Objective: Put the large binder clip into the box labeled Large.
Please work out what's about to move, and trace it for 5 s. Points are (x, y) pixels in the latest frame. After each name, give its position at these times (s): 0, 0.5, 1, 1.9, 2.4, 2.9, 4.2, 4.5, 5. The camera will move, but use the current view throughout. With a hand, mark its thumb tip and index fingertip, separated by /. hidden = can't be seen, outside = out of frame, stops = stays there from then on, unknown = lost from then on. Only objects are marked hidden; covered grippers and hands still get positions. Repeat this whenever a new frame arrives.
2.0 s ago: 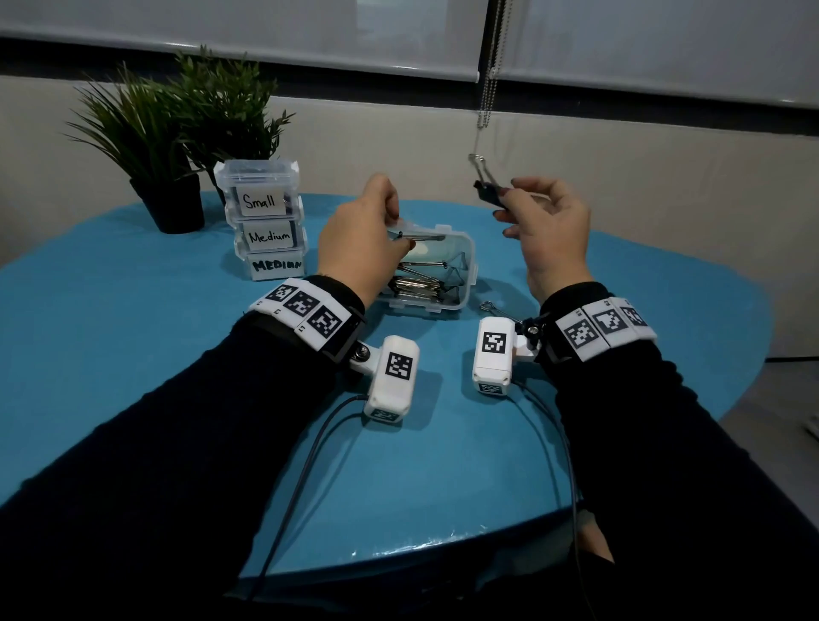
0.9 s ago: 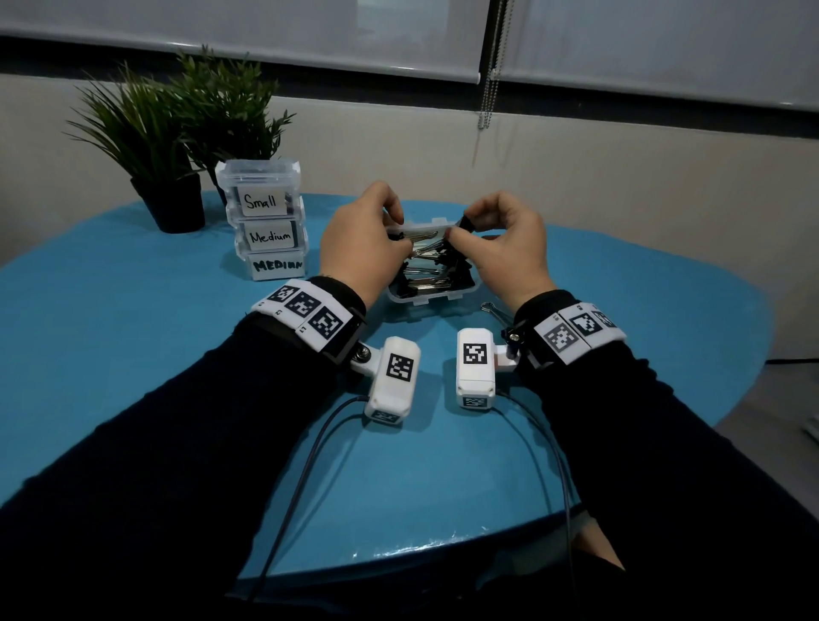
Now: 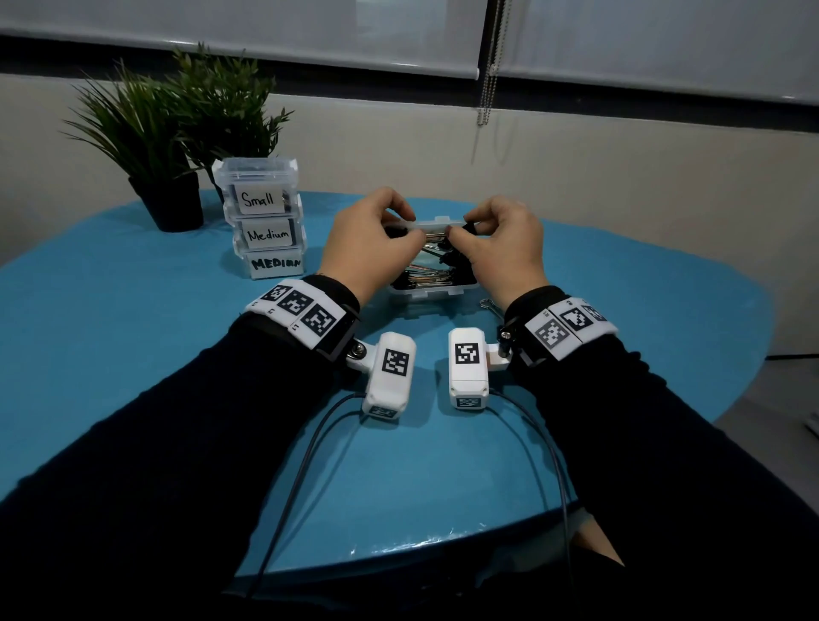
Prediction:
large black binder clip: (489, 306) (489, 306) (489, 306) (489, 306) (489, 306) (489, 308) (441, 251) (435, 250) (434, 256)
left hand: (417, 229)/(412, 220) (406, 249)/(404, 221) (420, 243)/(402, 215) (419, 248)/(413, 230) (409, 243)/(407, 230) (405, 245)/(405, 231) (417, 265)/(417, 236) (419, 278)/(419, 240) (413, 276)/(415, 238)
right hand: (453, 226)/(463, 221) (451, 232)/(460, 223) (454, 231)/(466, 218) (437, 265)/(448, 233) (436, 243)/(450, 220) (483, 323)/(500, 311) (425, 242)/(425, 232) (421, 243)/(425, 235) (421, 259)/(415, 248)

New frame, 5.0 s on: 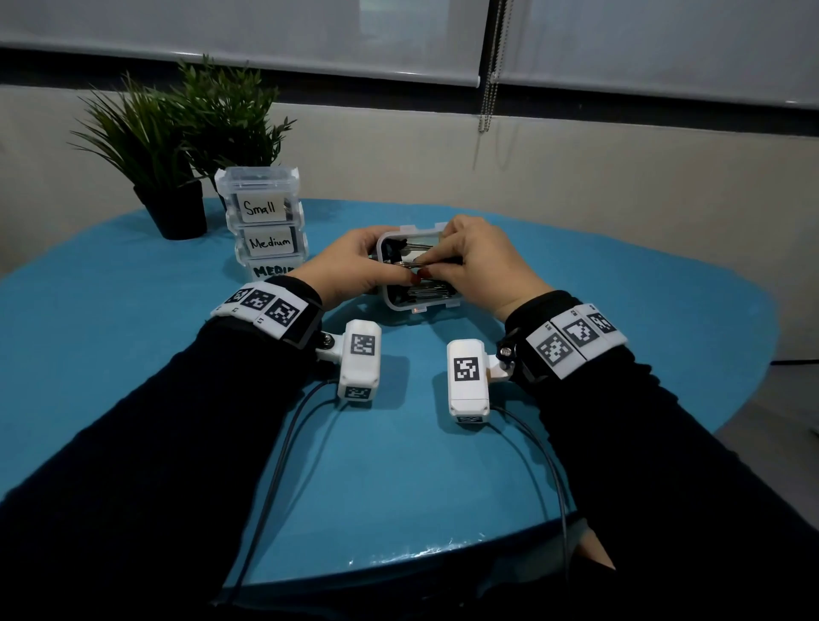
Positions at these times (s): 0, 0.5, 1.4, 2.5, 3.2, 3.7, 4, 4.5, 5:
large black binder clip: (434, 264) (437, 260) (434, 255) (450, 242) (456, 226) (456, 223) (452, 228) (441, 236) (446, 240)
left hand: (413, 283)/(415, 245) (406, 280)/(413, 245) (413, 278)/(415, 242) (418, 264)/(417, 237) (435, 256)/(416, 235) (429, 319)/(425, 255) (432, 309)/(425, 261) (435, 320)/(428, 256) (428, 310)/(420, 255)
right hand: (422, 266)/(415, 256) (438, 261)/(420, 262) (423, 247)/(432, 271) (464, 252)/(461, 231) (461, 223)/(473, 222) (459, 221)/(473, 221) (455, 226)/(468, 224) (444, 242)/(452, 235) (446, 245)/(438, 225)

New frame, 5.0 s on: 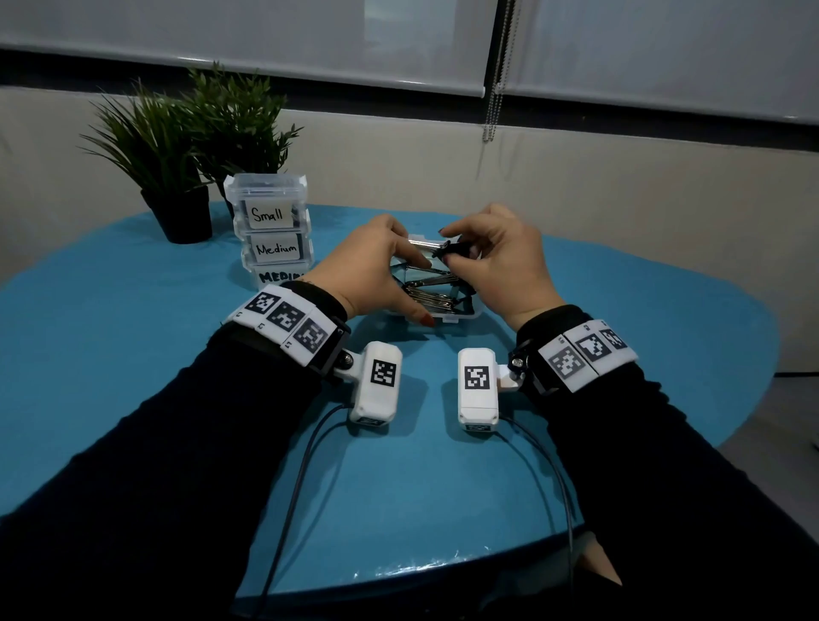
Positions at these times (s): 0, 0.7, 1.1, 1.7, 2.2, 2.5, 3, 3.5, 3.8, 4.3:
large black binder clip: (452, 250) (448, 266) (454, 262) hidden hidden hidden hidden hidden hidden hidden
clear lid with green seal and sticker: hidden hidden hidden (384, 250) (404, 244) (404, 235) (394, 180) (441, 198) (453, 180) (458, 240)
left hand: (432, 318)/(425, 264) (426, 294)/(395, 237) (409, 261)/(402, 239) (390, 291)/(390, 262) (400, 281)/(392, 249) (397, 266)/(383, 229) (380, 216)/(356, 146) (409, 233)/(401, 179) (401, 175)/(406, 183) (411, 221)/(405, 237)
right hand: (451, 255)/(444, 234) (443, 257)/(453, 252) (454, 248)/(465, 259) (468, 231)/(463, 261) (473, 233)/(466, 259) (473, 231)/(465, 257) (474, 235)/(481, 270) (484, 224)/(498, 214) (499, 221)/(503, 208) (526, 233)/(524, 228)

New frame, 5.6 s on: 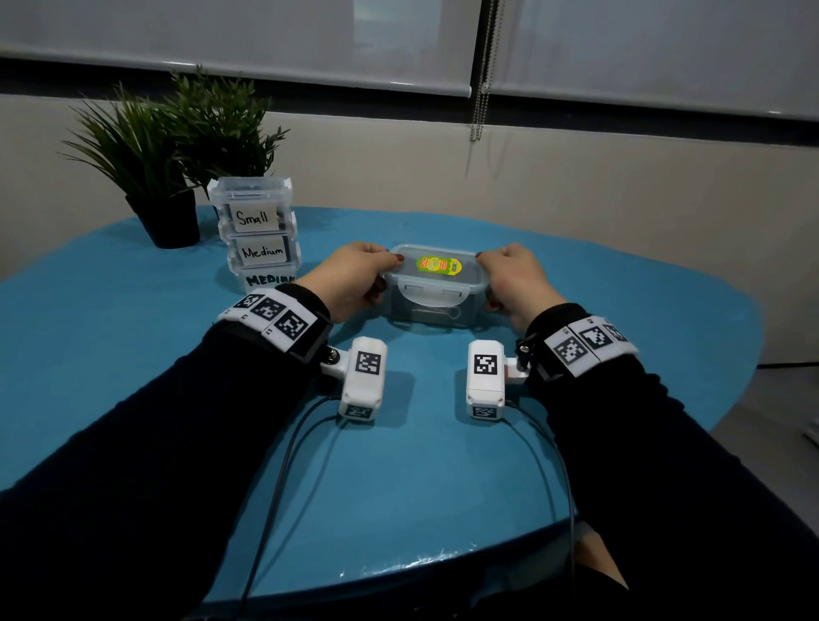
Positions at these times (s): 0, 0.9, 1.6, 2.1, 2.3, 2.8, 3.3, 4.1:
clear box labeled Large: (436, 294) (423, 290) (432, 293) (423, 297) (424, 298) (411, 273) (396, 264) (405, 230)
clear lid with green seal and sticker: (438, 266) (422, 262) (435, 264) (424, 272) (424, 272) (410, 250) (395, 242) (405, 212)
stack of boxes labeled Small and Medium: (257, 236) (257, 236) (257, 236) (257, 236) (257, 236) (257, 236) (276, 233) (340, 204)
left hand: (398, 259)/(388, 261) (399, 250)/(370, 269) (415, 268)/(382, 260) (414, 317)/(412, 256) (419, 312)/(408, 258) (312, 138)/(263, 104) (293, 264)/(257, 220) (349, 234)/(335, 201)
right hand: (478, 255)/(487, 261) (474, 240)/(492, 259) (423, 291)/(445, 238) (433, 311)/(430, 251) (434, 309)/(429, 251) (418, 280)/(439, 237) (402, 272)/(426, 233) (407, 234)/(425, 211)

